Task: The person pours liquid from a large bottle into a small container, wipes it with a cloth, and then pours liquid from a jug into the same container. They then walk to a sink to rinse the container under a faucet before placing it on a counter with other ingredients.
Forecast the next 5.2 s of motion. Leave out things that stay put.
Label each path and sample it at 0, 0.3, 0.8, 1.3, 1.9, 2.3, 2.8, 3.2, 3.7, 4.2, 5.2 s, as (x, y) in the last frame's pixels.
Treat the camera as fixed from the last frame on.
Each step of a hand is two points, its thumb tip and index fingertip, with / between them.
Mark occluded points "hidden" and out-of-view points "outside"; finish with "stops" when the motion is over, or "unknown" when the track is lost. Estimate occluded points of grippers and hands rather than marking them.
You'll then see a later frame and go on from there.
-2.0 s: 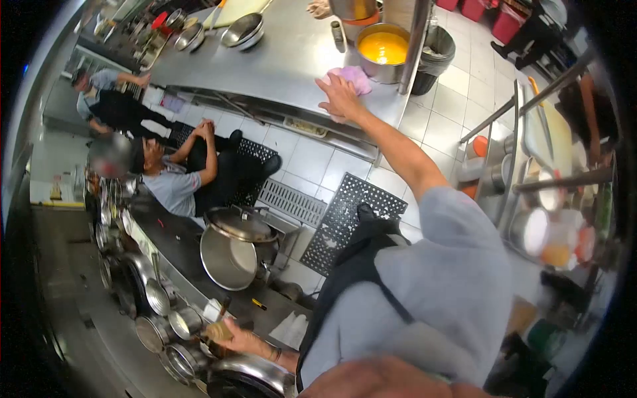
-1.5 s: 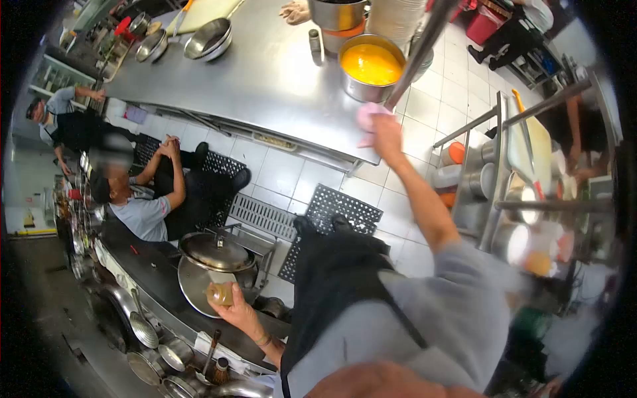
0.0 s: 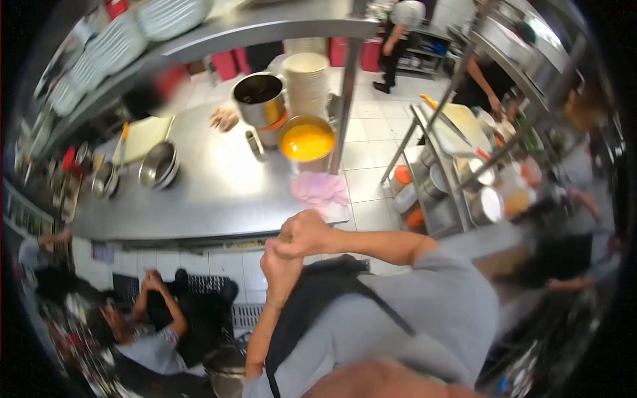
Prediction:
small translucent squeeze bottle: (284, 242) (286, 237) (291, 248) (289, 246) (243, 202) (249, 192) stops
squeeze bottle nozzle cap: (286, 236) (287, 233) (296, 233) (306, 232) (314, 197) (317, 183) stops
left hand: (299, 245)/(285, 241) (306, 247)/(294, 239) (304, 248)/(296, 236) (304, 246)/(289, 239) (257, 203)/(239, 195) (265, 195)/(242, 185) (262, 286)/(251, 283) (215, 274)/(207, 273) (159, 266)/(155, 265) (131, 236)/(133, 235) (129, 249)/(126, 259)
right hand: (277, 245)/(295, 237) (279, 245)/(298, 236) (285, 238)/(290, 223) (305, 240)/(286, 234) (310, 189)/(312, 174) (336, 201)/(341, 186) (313, 243)/(309, 239) (219, 232)/(214, 225) (189, 238)/(178, 213) stops

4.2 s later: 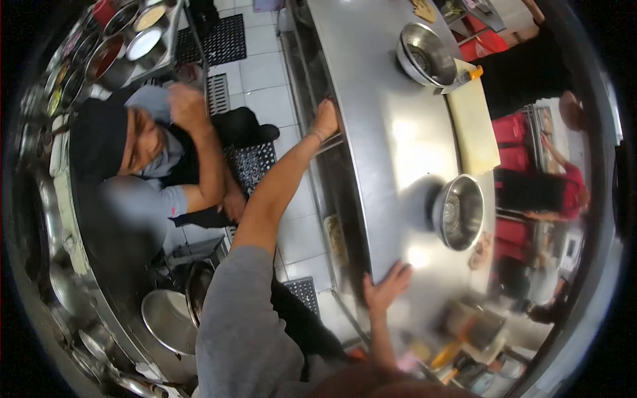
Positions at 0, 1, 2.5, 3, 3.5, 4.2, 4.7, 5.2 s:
large dark sauce bottle with gold flip cap: hidden (302, 114) (415, 377) (415, 396) (411, 383) (407, 380) (403, 390) (401, 386)
left hand: (336, 109)/(336, 107) (315, 114)/(292, 99) outside/(427, 393) outside (422, 397)/(429, 386) (424, 388)/(427, 382) outside outside/(422, 397)
right hand: (366, 276)/(401, 261) (366, 277)/(400, 262) (399, 383)/(407, 383) (410, 391)/(406, 386) (413, 388)/(408, 383) (415, 394)/(405, 387) (413, 397)/(406, 389) (416, 397)/(412, 387)

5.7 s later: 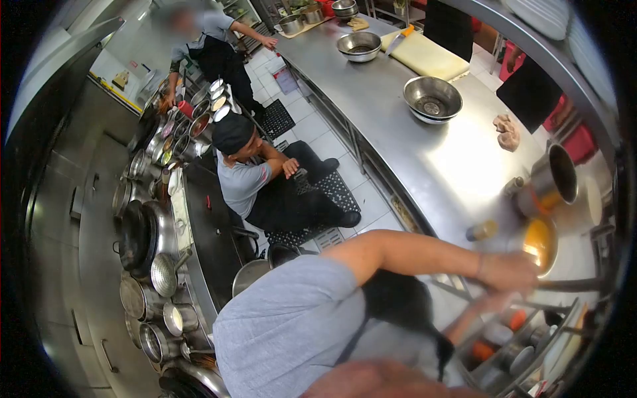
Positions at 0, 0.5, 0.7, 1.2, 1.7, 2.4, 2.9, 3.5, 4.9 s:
small translucent squeeze bottle: (482, 232) (482, 232) (482, 232) hidden hidden (475, 227) (467, 228) (446, 239) (482, 260)
large dark sauce bottle with gold flip cap: (484, 275) (487, 273) (489, 273) (491, 273) (491, 270) (492, 271) (493, 271) (493, 274) (506, 299)
left hand: (519, 298)/(520, 289) (527, 267)/(546, 242) (511, 210)/(502, 164) (500, 233)/(494, 193) (497, 240)/(497, 202) (471, 240)/(476, 221) (464, 244)/(471, 214) (439, 249)/(451, 234) (476, 270)/(494, 249)
right hand: (508, 287)/(510, 282) (511, 288)/(505, 280) (511, 289)/(502, 280) (514, 288)/(502, 282) (512, 287)/(501, 281) (511, 289)/(503, 285) (512, 287)/(525, 289) (516, 290)/(516, 289) (531, 286)/(531, 279)

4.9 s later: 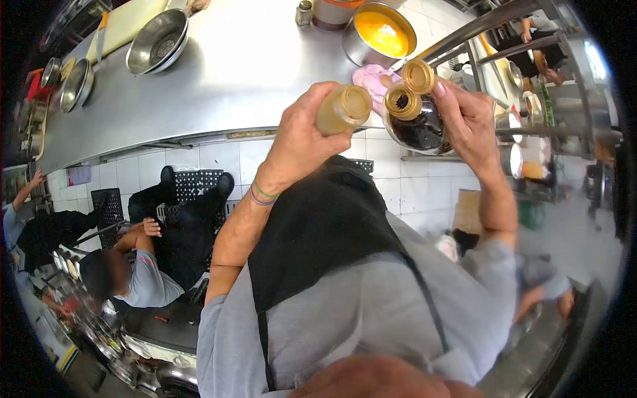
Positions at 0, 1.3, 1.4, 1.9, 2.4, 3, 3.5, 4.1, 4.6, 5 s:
small translucent squeeze bottle: (342, 110) (352, 117) (353, 116) (356, 118) (359, 120) (357, 117) (361, 113) (363, 114) (361, 114) (357, 111)
large dark sauce bottle with gold flip cap: (417, 121) (427, 121) (428, 121) (431, 124) (435, 126) (443, 125) (453, 123) (458, 124) (457, 125) (453, 121)
left hand: (347, 127)/(342, 89) (349, 134)/(351, 97) (348, 134)/(350, 98) (351, 137)/(355, 100) (354, 137)/(357, 100) (354, 135)/(356, 98) (362, 132)/(363, 98) (364, 132)/(366, 98) (361, 132)/(362, 98) (357, 130)/(358, 96)
right hand: (434, 84)/(423, 75) (426, 88)/(417, 75) (427, 91)/(419, 79) (425, 94)/(423, 86) (431, 93)/(427, 84) (437, 92)/(436, 86) (447, 90)/(447, 83) (453, 87)/(452, 80) (452, 85)/(451, 77) (451, 82)/(449, 74)

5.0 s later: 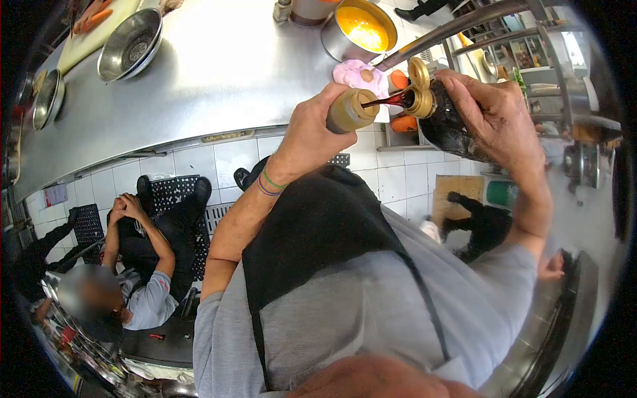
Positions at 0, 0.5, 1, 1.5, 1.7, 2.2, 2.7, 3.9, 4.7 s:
small translucent squeeze bottle: (352, 110) (349, 108) (347, 108) (345, 108) (342, 110) (338, 109) (334, 110) (318, 103) (283, 124)
large dark sauce bottle with gold flip cap: (452, 120) (448, 117) (445, 117) (440, 118) (438, 119) (434, 120) (430, 122) (406, 111) (324, 56)
right hand: (451, 84)/(447, 76) (446, 81)/(442, 72) (441, 79)/(438, 69) (434, 81)/(434, 75) (433, 81)/(430, 72) (427, 84)/(426, 75) (421, 83)/(421, 77) (398, 69)/(397, 64) (370, 28)/(350, 36)

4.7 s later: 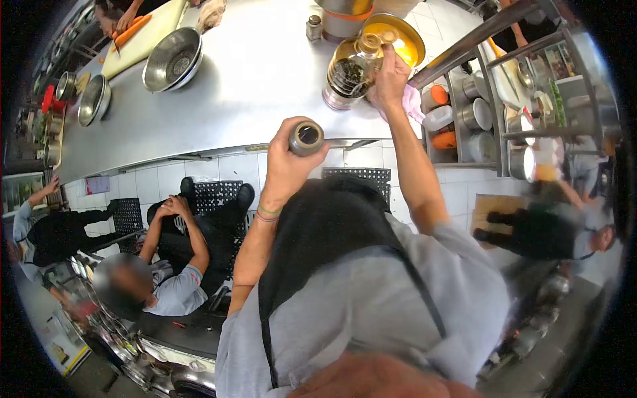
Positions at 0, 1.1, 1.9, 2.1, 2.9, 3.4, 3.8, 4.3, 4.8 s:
small translucent squeeze bottle: (306, 139) (315, 140) (330, 146) (328, 147) (337, 149) (336, 154) (339, 161) (334, 169) (275, 187)
squeeze bottle nozzle cap: hidden (401, 92) (357, 146) (343, 145) (352, 139) (349, 145) (349, 156) (345, 163) (304, 173)
left hand: (327, 145)/(311, 125) (338, 147)/(326, 127) (342, 159)/(335, 134) (340, 159)/(334, 131) (349, 166)/(346, 135) (354, 172)/(350, 138) (354, 179)/(354, 143) (346, 188)/(347, 156) (275, 219)/(282, 194)
right hand: (389, 44)/(371, 54) (409, 72)/(416, 64) (365, 157)/(347, 141) (352, 158)/(333, 146) (354, 156)/(350, 126) (358, 164)/(337, 149) (350, 178)/(347, 153) (344, 189)/(324, 154) (267, 219)/(269, 171)

